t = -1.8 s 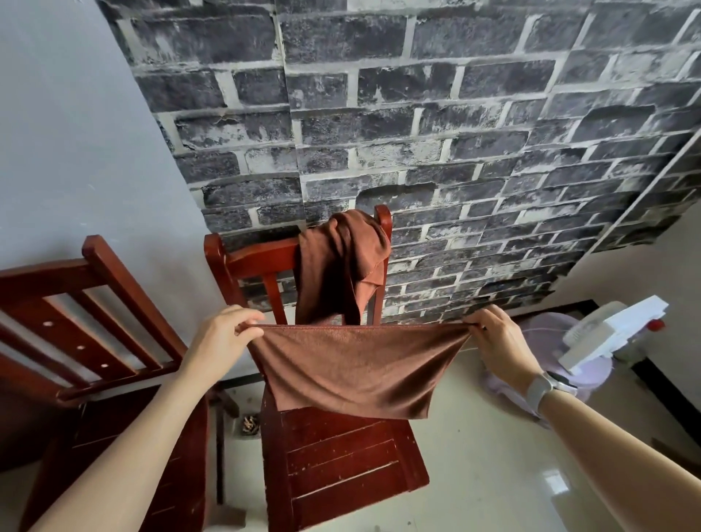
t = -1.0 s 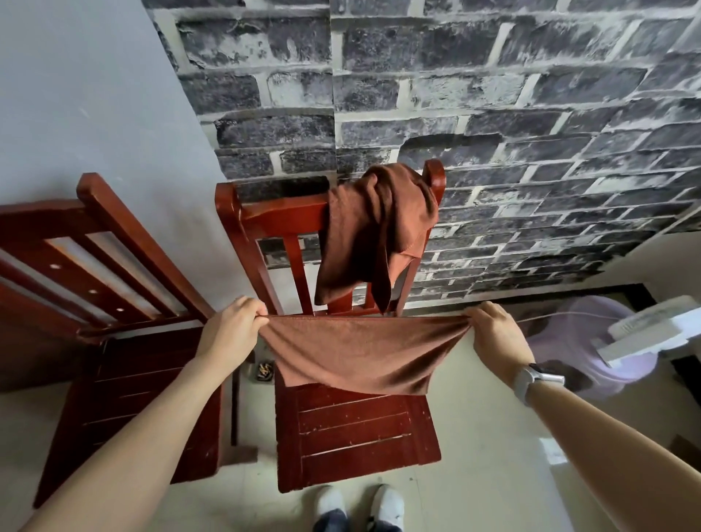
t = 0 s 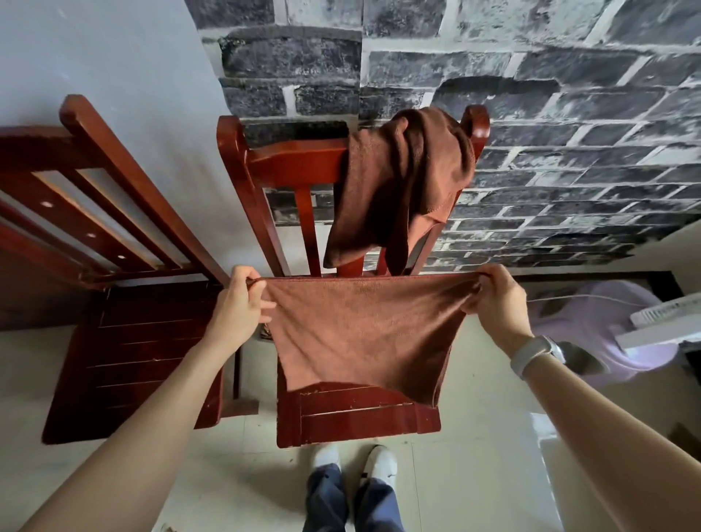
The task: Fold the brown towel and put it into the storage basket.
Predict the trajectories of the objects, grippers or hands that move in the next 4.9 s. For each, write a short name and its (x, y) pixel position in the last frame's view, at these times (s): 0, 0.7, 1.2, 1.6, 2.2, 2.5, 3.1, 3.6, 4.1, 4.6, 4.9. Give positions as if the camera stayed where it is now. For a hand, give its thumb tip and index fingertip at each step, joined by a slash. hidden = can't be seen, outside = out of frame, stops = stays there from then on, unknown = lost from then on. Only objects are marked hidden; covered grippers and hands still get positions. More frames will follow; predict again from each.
brown towel: (361, 331) (356, 357) (358, 380) (358, 390) (355, 369) (349, 373) (341, 368) (342, 372) (347, 367) (342, 365) (337, 369)
left hand: (264, 278)/(261, 276) (280, 415)/(276, 412) (285, 454)/(285, 451) (294, 470)/(294, 474) (293, 392)/(288, 393) (292, 394)/(288, 395) (291, 381)/(283, 377) (293, 328)/(296, 324) (281, 377)/(280, 378) (288, 423)/(287, 426) (279, 427)/(278, 428)
right hand: (482, 282)/(472, 275) (456, 410)/(444, 407) (447, 447)/(438, 445) (435, 463)/(423, 460) (311, 369)/(300, 352) (298, 342)/(290, 326) (296, 321)/(295, 315) (316, 324)/(311, 312) (323, 384)/(306, 369) (299, 386)/(290, 384) (295, 383)/(285, 382)

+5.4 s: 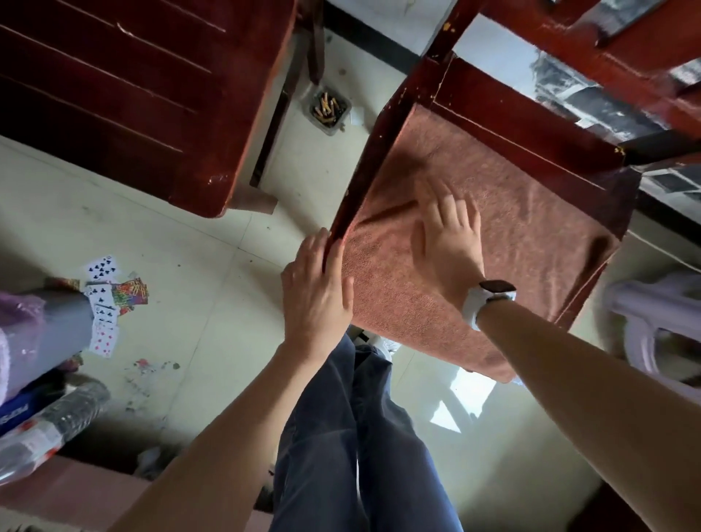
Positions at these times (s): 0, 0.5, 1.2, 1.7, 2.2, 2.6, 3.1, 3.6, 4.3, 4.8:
brown towel: (466, 241) (460, 247) (461, 262) (460, 264) (480, 258) (532, 228) (474, 273) (453, 271) (448, 266) (449, 272)
left hand: (350, 275)/(340, 241) (447, 254)/(454, 213) (464, 226)/(472, 191) (417, 118)/(429, 98) (441, 74)/(437, 67) (486, 12)/(484, 0) (340, 255)/(342, 251) (314, 279)/(321, 274) (415, 226)/(422, 183) (416, 270)/(425, 229)
right hand: (421, 222)/(423, 187) (529, 249)/(539, 214) (588, 275)/(598, 245) (607, 228)/(604, 208) (657, 224)/(650, 213) outside (557, 374)/(552, 365) (525, 392)/(510, 371) (495, 274)/(507, 238) (545, 327)/(546, 328)

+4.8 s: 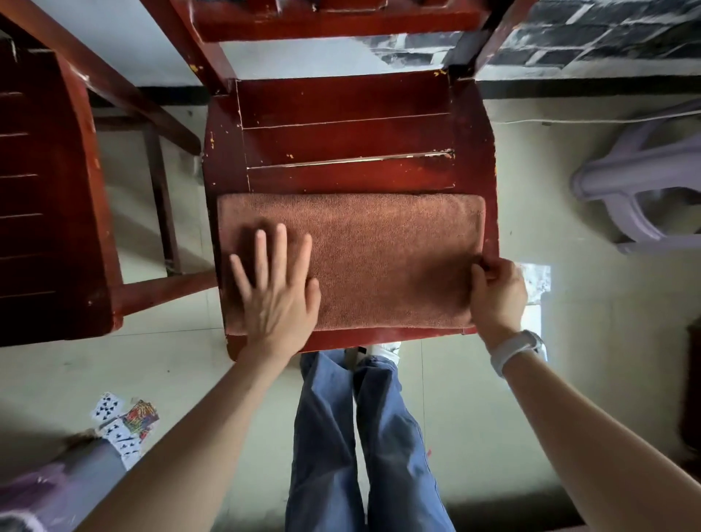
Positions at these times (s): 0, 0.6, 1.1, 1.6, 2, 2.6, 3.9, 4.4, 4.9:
brown towel: (353, 263) (350, 262) (294, 261) (286, 265) (273, 274) (274, 267) (286, 266) (337, 241) (334, 247)
left hand: (314, 280)/(304, 238) (315, 287)/(308, 249) (241, 282)/(255, 281) (247, 313)/(240, 294) (220, 326)/(222, 318) (259, 295)/(250, 260) (275, 203)/(274, 181) (278, 213)/(262, 206) (281, 212)/(267, 198)
right hand: (475, 265)/(481, 264) (465, 264)/(470, 270) (304, 230)/(291, 224) (276, 192)/(278, 194) (225, 201)/(234, 191) (285, 243)/(261, 214) (332, 303)/(350, 302) (395, 244)/(399, 248) (384, 245)/(390, 250)

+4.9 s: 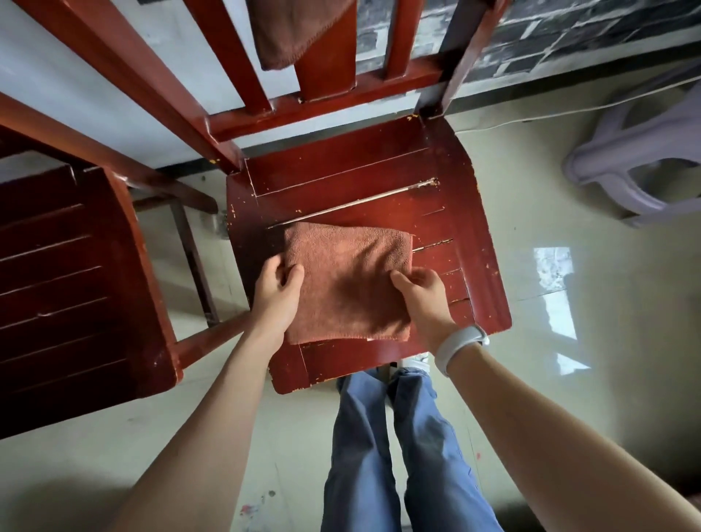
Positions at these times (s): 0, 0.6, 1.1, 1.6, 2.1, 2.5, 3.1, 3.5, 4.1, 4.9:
brown towel: (348, 282) outside hidden outside outside outside outside outside outside hidden
left hand: (299, 261)/(285, 250) outside unknown
right hand: (391, 272)/(397, 275) outside unknown

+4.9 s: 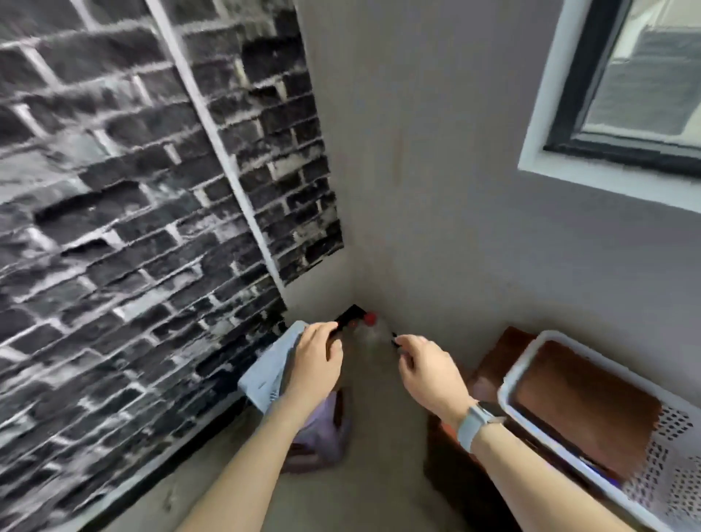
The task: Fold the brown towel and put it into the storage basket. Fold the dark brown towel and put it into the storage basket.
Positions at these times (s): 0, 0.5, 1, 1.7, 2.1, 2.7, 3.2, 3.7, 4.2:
left hand: (345, 335)/(344, 319) outside outside outside outside outside outside outside outside
right hand: (409, 350)/(401, 333) outside outside outside outside outside outside outside outside

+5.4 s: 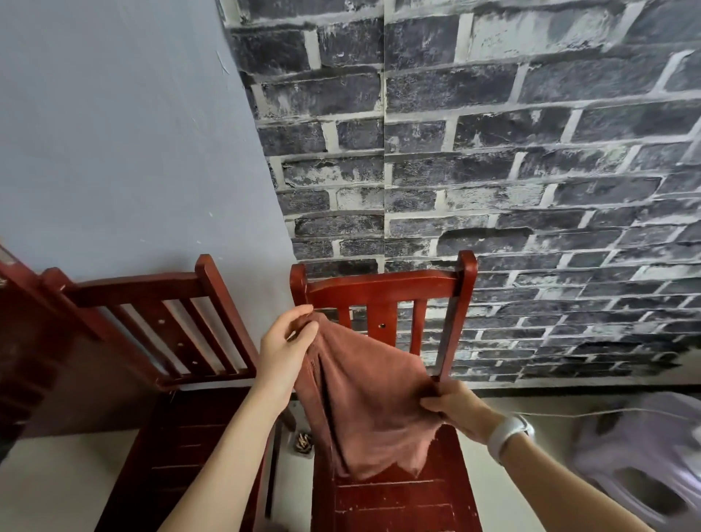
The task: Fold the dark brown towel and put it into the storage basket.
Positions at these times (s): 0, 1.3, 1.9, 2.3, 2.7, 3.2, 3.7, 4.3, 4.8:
dark brown towel: (367, 395) (455, 431) (437, 458) (424, 430) (438, 435) (411, 401) (391, 432) (392, 484) (393, 481)
left hand: (315, 324)/(316, 307) (357, 374)/(367, 378) (331, 400)/(340, 397) (327, 387)/(331, 370) (355, 429)/(355, 409) (324, 346)/(329, 340) (308, 467)/(315, 459) (328, 522)/(332, 523) (359, 434)/(361, 420)
right hand: (424, 406)/(420, 405) (582, 408)/(583, 418) (548, 436)/(540, 436) (527, 437)/(523, 416) (537, 432)/(535, 427) (529, 364)/(524, 360) (494, 489)/(486, 485) outside (454, 459)/(446, 440)

